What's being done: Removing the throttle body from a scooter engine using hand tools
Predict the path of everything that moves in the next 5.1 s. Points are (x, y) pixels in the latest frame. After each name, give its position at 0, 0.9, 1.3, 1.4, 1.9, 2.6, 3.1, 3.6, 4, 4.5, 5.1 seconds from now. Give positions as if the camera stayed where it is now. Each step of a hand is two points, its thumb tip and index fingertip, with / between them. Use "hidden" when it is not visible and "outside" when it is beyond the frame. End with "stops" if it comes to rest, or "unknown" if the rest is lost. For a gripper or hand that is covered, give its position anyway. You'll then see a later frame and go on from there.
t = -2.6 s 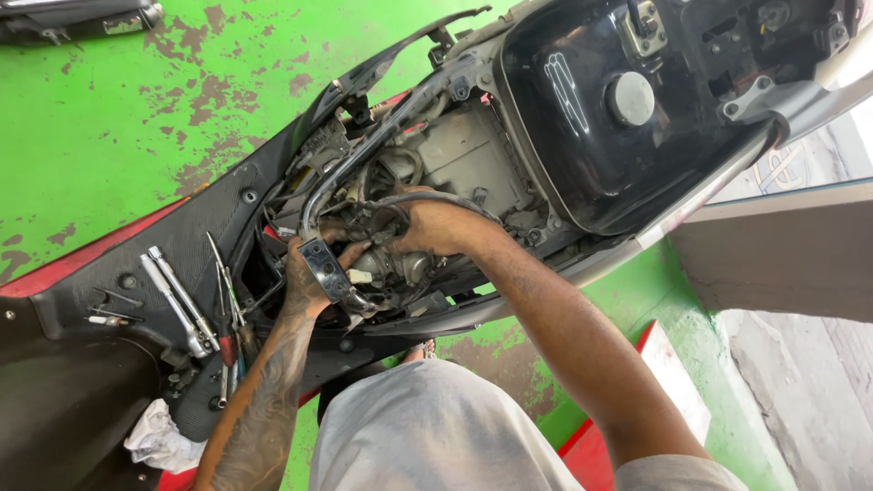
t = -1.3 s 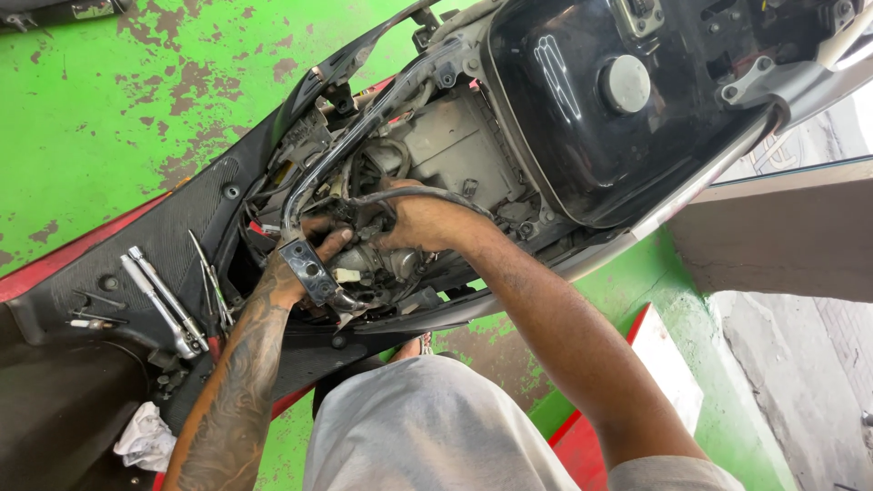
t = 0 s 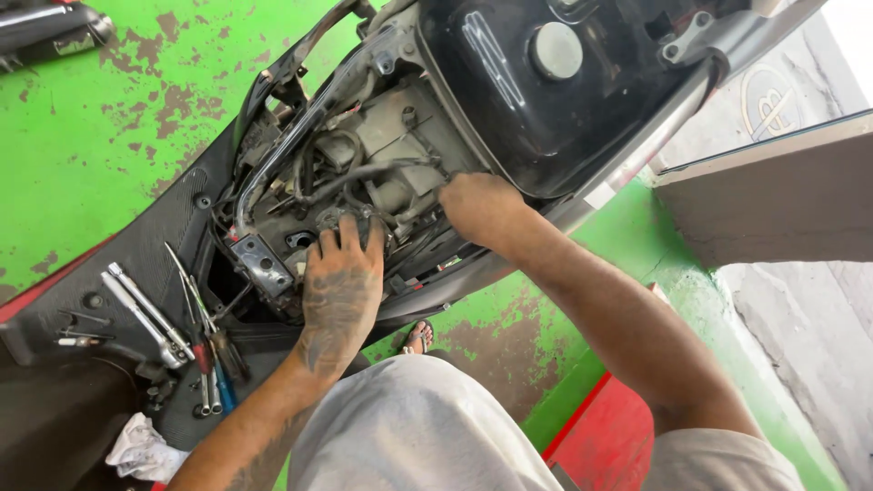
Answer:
grey metal throttle body: (344, 226) (362, 238) (358, 233) (352, 232) (347, 234) (343, 230) (336, 245) (317, 232) (310, 225) (313, 221) (321, 228)
left hand: (370, 258)/(372, 225) (342, 266)/(358, 214) (341, 258)/(352, 201) (332, 254)/(337, 205) (305, 280)/(294, 253) (285, 237)/(298, 222) (284, 272)/(284, 262) (275, 265)/(284, 259) (277, 258)/(279, 266) (286, 256)/(286, 262) (307, 267)/(302, 257)
right hand: (456, 207)/(460, 217) (418, 239)/(437, 237) (381, 244)/(382, 223) (385, 245)/(373, 216) (385, 238)/(365, 211) (375, 227)/(367, 186) (381, 222)/(359, 185) (385, 207)/(379, 183) (365, 238)/(365, 236) (349, 264)/(365, 248) (333, 274)/(366, 242)

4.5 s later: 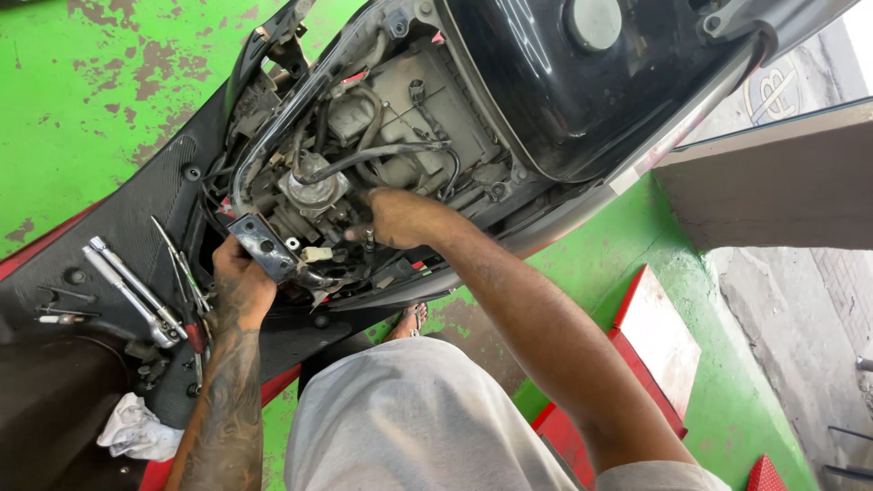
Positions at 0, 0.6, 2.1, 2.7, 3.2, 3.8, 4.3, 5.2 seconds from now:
left hand: (282, 233)/(283, 239) (307, 245)/(301, 233) (315, 226)/(297, 235) (316, 227)/(304, 225) (319, 233)/(305, 229) stops
right hand: (352, 243)/(368, 226) (335, 254)/(369, 220) (346, 229)/(367, 213) (345, 214)/(360, 210) (356, 216)/(368, 204) (358, 228)/(366, 205) (350, 215)/(361, 206) (353, 213)/(367, 205)

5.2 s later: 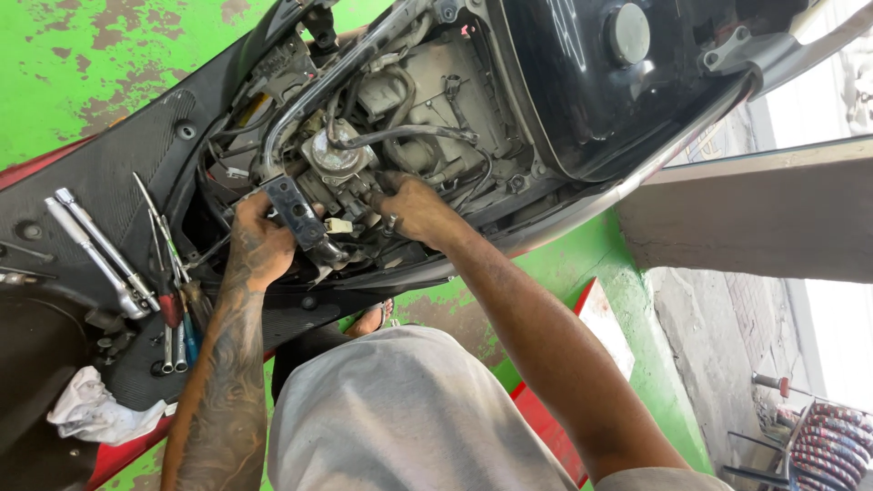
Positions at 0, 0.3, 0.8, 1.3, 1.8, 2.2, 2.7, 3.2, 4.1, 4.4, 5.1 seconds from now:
left hand: (333, 212)/(316, 207) (326, 208)/(316, 203) (327, 216)/(311, 215) (332, 213)/(316, 211) (330, 221)/(312, 213) (324, 220)/(309, 211) (314, 219)/(306, 204) (302, 208)/(298, 190) (317, 209)/(313, 188) (315, 209)/(314, 189) (329, 192)/(329, 177)
right hand: (368, 193)/(377, 189) (369, 203)/(375, 191) (377, 201)/(383, 198) (386, 213)/(385, 195) (382, 208)/(390, 207) (373, 204)/(375, 203) (377, 204)/(380, 203) (377, 220)/(383, 208) (375, 194)/(378, 196) (373, 196)/(384, 199) (386, 239)/(385, 244)

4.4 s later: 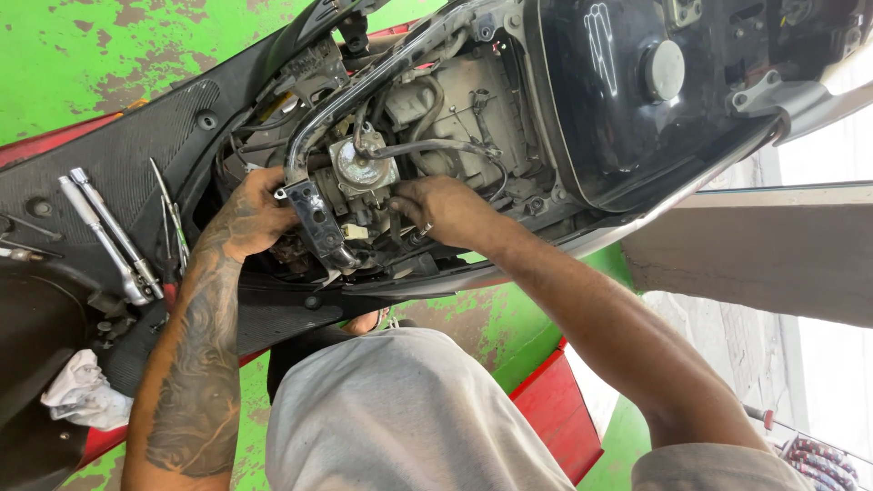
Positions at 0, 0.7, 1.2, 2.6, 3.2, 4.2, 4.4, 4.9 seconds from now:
grey metal throttle body: (360, 175) (369, 170) (359, 165) (358, 171) (374, 197) (396, 183) (381, 176) (386, 199)
left hand: (332, 211)/(332, 190) (350, 197)/(350, 180) (342, 195)/(338, 181) (349, 213)/(337, 186) (349, 218)/(355, 173) (220, 286)/(215, 270) (250, 268)/(247, 252) (318, 259)/(281, 215)
right hand: (391, 203)/(401, 206) (399, 245)/(397, 250) (372, 223)/(391, 204) (404, 231)/(414, 211) (414, 229)/(373, 169) (415, 217)/(405, 158) (401, 208)/(389, 159) (421, 225)/(372, 164)

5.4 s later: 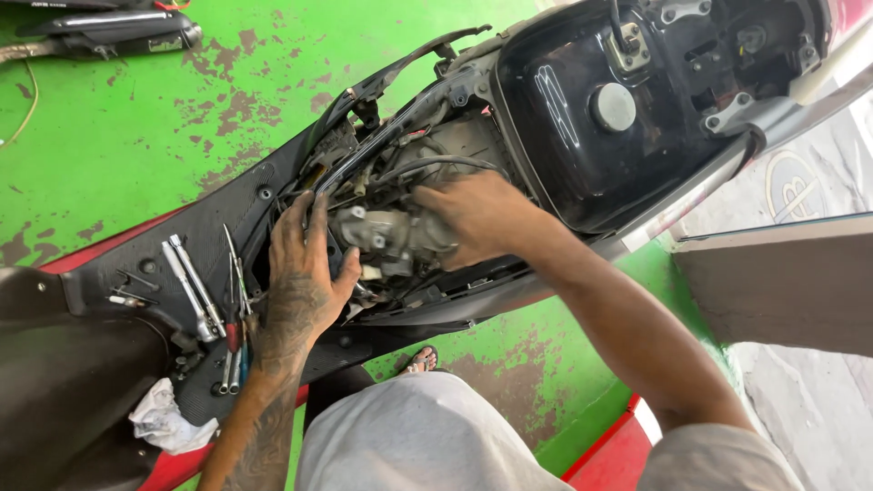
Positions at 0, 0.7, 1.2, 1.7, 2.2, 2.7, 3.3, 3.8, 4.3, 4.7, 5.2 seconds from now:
grey metal throttle body: (398, 232) (425, 239) (397, 259) (291, 241) (191, 392) outside outside outside (223, 466) (270, 370) (296, 364)
left hand: (353, 250)/(323, 196) (400, 275)/(379, 230) (364, 303)/(346, 264) (252, 314)/(202, 223) (225, 455)/(179, 427) outside outside outside (263, 475)/(229, 489) (297, 386)/(258, 383) (315, 381)/(281, 373)
right hand: (447, 259)/(419, 200) (475, 253)/(427, 197) (464, 260)/(391, 195) (423, 175)/(357, 155) (576, 340)/(560, 315) (536, 390)/(515, 369) (486, 300)/(470, 282) (405, 241)/(376, 197) (417, 242)/(407, 227) (547, 222)/(565, 199) (564, 216)/(582, 211)

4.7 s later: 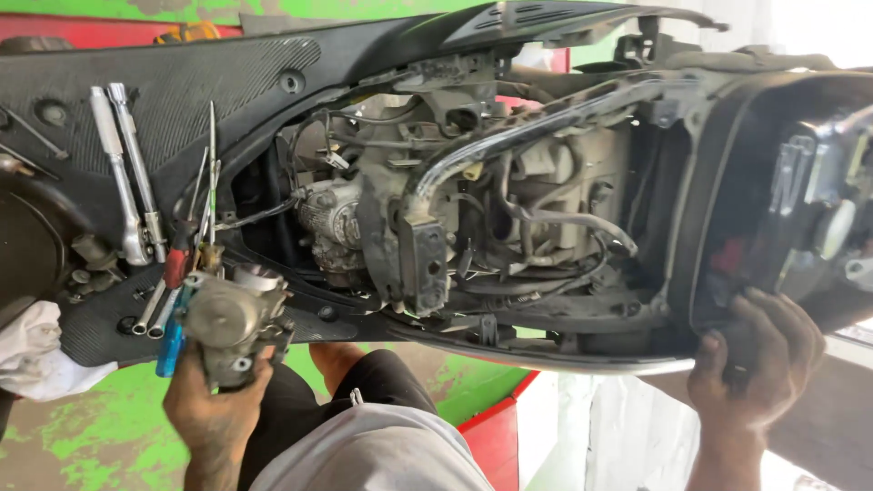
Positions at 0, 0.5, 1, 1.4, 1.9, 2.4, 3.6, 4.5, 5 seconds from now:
grey metal throttle body: (232, 322) (262, 316) (250, 328) (244, 319) (241, 313) (248, 312) (248, 340) (291, 306) (323, 280)
left hand: (263, 352)/(212, 336) (281, 343)/(240, 324) (281, 346)/(235, 342) (272, 342)/(222, 338) (271, 347)/(208, 335) (274, 345)/(217, 341) (271, 335)/(192, 314) (270, 344)/(207, 322) (355, 286)/(307, 239)
right hand: (722, 335)/(737, 308) (736, 332)/(733, 320) (743, 332)/(732, 324) (751, 338)/(739, 325) (763, 362)/(746, 338) (755, 337)/(734, 323) (822, 402)/(814, 368) (759, 389)/(730, 384) unknown

